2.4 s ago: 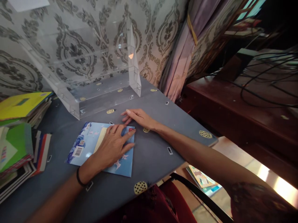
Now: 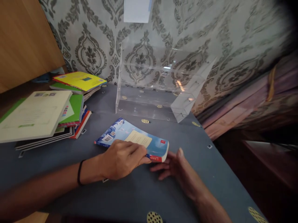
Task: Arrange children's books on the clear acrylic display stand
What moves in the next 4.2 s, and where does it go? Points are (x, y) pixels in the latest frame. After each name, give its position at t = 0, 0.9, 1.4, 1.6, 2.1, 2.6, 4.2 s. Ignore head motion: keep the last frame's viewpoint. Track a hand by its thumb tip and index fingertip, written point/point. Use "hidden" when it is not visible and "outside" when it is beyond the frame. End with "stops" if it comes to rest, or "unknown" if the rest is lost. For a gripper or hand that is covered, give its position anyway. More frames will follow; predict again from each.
blue fairy tale book: (134, 141) (132, 133) (132, 135) (131, 132) (132, 120) (125, 114) outside
left hand: (150, 162)/(143, 159) (116, 116)/(112, 121) (120, 121)/(119, 118) (137, 149)/(137, 131) (127, 135)/(129, 135) (112, 109)/(113, 103) outside
right hand: (174, 144)/(152, 154) (162, 128)/(153, 128) (153, 136)/(150, 125) (154, 136)/(150, 126) (144, 132)/(141, 115) (146, 121)/(141, 116) outside

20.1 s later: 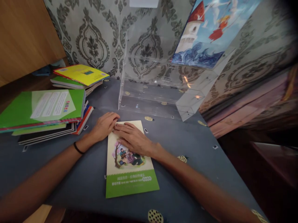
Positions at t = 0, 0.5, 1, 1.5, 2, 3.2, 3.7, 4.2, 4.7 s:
left hand: (116, 119)/(119, 121) (116, 120)/(119, 122) (113, 119)/(113, 119) (114, 118)/(117, 119) (112, 117)/(117, 115) (133, 127)/(137, 126) (143, 137)/(149, 130) (143, 142)/(148, 136) (143, 152)/(149, 146)
right hand: (116, 140)/(110, 134) (136, 131)/(130, 124) (136, 131)/(131, 124) (138, 130)/(134, 125) (113, 137)/(110, 126) (150, 123)/(141, 118) (150, 123)/(140, 121) (150, 124)/(141, 125) (150, 124)/(140, 125)

